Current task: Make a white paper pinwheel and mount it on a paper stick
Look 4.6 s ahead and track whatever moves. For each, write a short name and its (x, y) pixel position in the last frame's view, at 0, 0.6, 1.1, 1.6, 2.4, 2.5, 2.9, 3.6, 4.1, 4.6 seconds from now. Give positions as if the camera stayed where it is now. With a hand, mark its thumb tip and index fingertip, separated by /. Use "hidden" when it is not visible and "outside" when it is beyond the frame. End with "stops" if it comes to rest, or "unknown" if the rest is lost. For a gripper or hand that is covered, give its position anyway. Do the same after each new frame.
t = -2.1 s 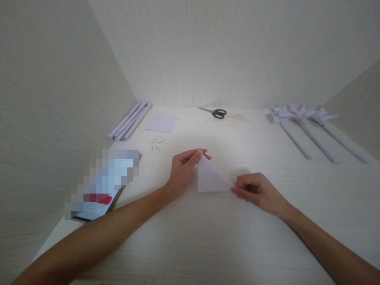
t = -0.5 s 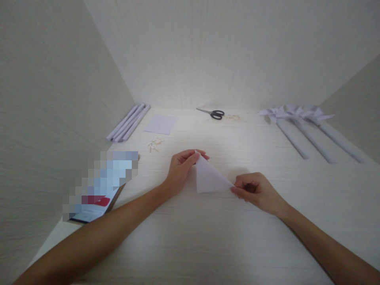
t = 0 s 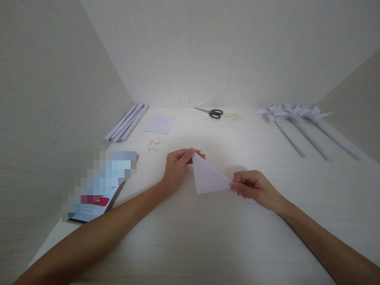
white paper square: (207, 177) (207, 176) (208, 175) (207, 175) (207, 175) (209, 174) (231, 167) (238, 173) (240, 175) (237, 176)
left hand: (195, 149)/(200, 152) (198, 151)/(201, 155) (199, 150)/(202, 148) (199, 150)/(201, 148) (197, 147)/(203, 150) (199, 147)/(203, 149) (207, 158)/(209, 158) (213, 173)/(210, 183) (214, 177)/(207, 188) (212, 175)/(204, 186)
right hand: (230, 184)/(239, 193) (231, 184)/(245, 190) (229, 183)/(243, 191) (229, 183)/(242, 192) (229, 183)/(241, 192) (231, 180)/(241, 189) (251, 157)/(252, 160) (255, 154)/(252, 159) (257, 154)/(255, 164) (254, 155)/(254, 165)

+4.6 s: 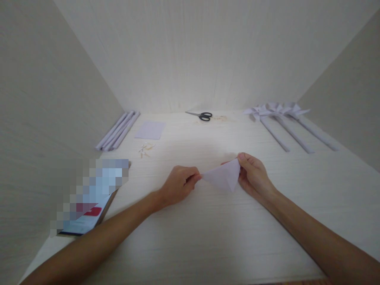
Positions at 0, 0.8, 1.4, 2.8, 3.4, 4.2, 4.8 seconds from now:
white paper square: (225, 175) (225, 176) (221, 190) (220, 179) (222, 176) (214, 188) (211, 175)
left hand: (201, 176)/(195, 187) (204, 178)/(200, 187) (216, 179)/(203, 190) (206, 176)/(195, 188) (201, 173)/(196, 183) (212, 176)/(209, 185) (201, 167)/(195, 175)
right hand: (238, 153)/(240, 163) (238, 155)/(241, 166) (228, 164)/(232, 177) (232, 159)/(235, 169) (235, 155)/(238, 165) (223, 168)/(225, 177) (224, 163)/(230, 170)

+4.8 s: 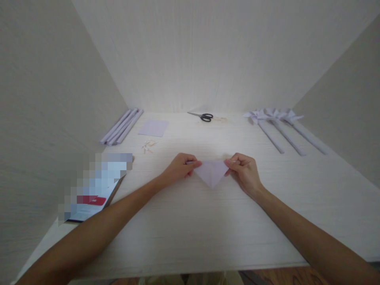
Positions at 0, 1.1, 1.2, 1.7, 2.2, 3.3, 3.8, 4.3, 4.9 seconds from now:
white paper square: (212, 171) (201, 180) (203, 183) (208, 188) (212, 192) (209, 190) (198, 179) (201, 160) (211, 166)
left hand: (202, 163)/(196, 171) (201, 159)/(194, 163) (202, 160)/(196, 164) (207, 164)/(200, 171) (212, 170)/(206, 177) (204, 163)/(197, 179) (189, 151)/(185, 168) (203, 160)/(198, 169) (203, 160)/(198, 167)
right hand: (225, 160)/(229, 166) (211, 179)/(218, 184) (210, 178)/(217, 182) (211, 174)/(216, 180) (211, 173)/(217, 181) (209, 175)/(216, 184) (210, 176)/(218, 187) (214, 167)/(217, 177) (214, 168)/(220, 174)

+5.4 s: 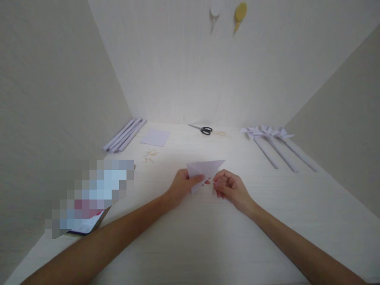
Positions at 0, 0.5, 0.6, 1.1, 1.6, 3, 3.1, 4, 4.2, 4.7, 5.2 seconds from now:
white paper square: (202, 171) (196, 165) (196, 164) (198, 163) (195, 162) stops
black-handled scissors: (202, 129) (202, 129) (202, 129) (202, 129) (210, 126) (218, 189) stops
left hand: (207, 176)/(208, 179) (200, 169)/(202, 174) (199, 167)/(201, 175) (200, 166)/(203, 174) (198, 165)/(199, 171) (197, 167)/(196, 169) stops
right hand: (213, 183)/(215, 181) (216, 133)/(214, 132) (212, 129)/(211, 130) (207, 131)/(207, 131) (211, 130)/(212, 133) (217, 197)/(228, 206) (217, 196)/(228, 206) (218, 199)/(232, 208) stops

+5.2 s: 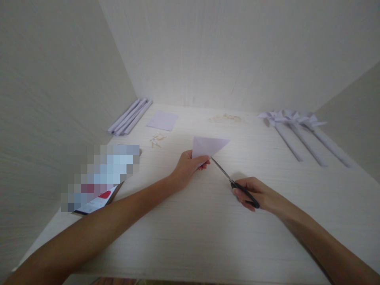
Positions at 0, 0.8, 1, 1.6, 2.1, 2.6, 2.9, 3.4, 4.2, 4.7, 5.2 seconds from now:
white paper square: (207, 147) (203, 148) (201, 148) (202, 147) (200, 145) (190, 139) (190, 139) (237, 206) (232, 194) (232, 186) (235, 183)
black-handled scissors: (233, 182) (231, 182) (230, 182) (230, 182) (235, 175) (239, 166) (248, 160) (265, 163) (269, 160) stops
left hand: (210, 157)/(208, 160) (208, 157)/(208, 161) (207, 157)/(207, 161) (208, 156)/(207, 161) (206, 155)/(207, 157) (196, 148)/(200, 151) (192, 146)/(197, 152) (236, 235)/(240, 193) (231, 213)/(229, 179) (232, 196)/(231, 177) (229, 188)/(236, 179)
right hand: (231, 190)/(245, 201) (228, 189)/(242, 200) (227, 189)/(241, 201) (229, 190)/(242, 201) (234, 181)/(244, 196) (236, 175)/(238, 187) (242, 166)/(239, 176) (263, 174)/(253, 180) (274, 175)/(253, 176) (249, 174)/(253, 168) (248, 176)/(252, 168)

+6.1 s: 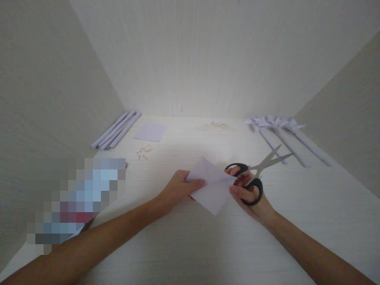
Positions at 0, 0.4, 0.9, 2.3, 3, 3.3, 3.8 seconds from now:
white paper square: (211, 185) (185, 143) (213, 185) (214, 184) (210, 181) (196, 159) (193, 139)
black-handled scissors: (256, 170) (257, 165) (253, 169) (258, 169) (262, 169) (246, 167) (223, 191)
left hand: (208, 181)/(206, 186) (187, 149)/(186, 151) (204, 179)/(206, 180) (211, 180)/(214, 184) (208, 177)/(207, 179) (194, 156)/(193, 160) (190, 136)/(187, 143)
right hand: (230, 190)/(234, 176) (235, 177)/(238, 172) (228, 175)/(233, 173) (233, 172)/(240, 175) (237, 169)/(245, 171) (236, 172)/(231, 178) (225, 200)/(223, 216)

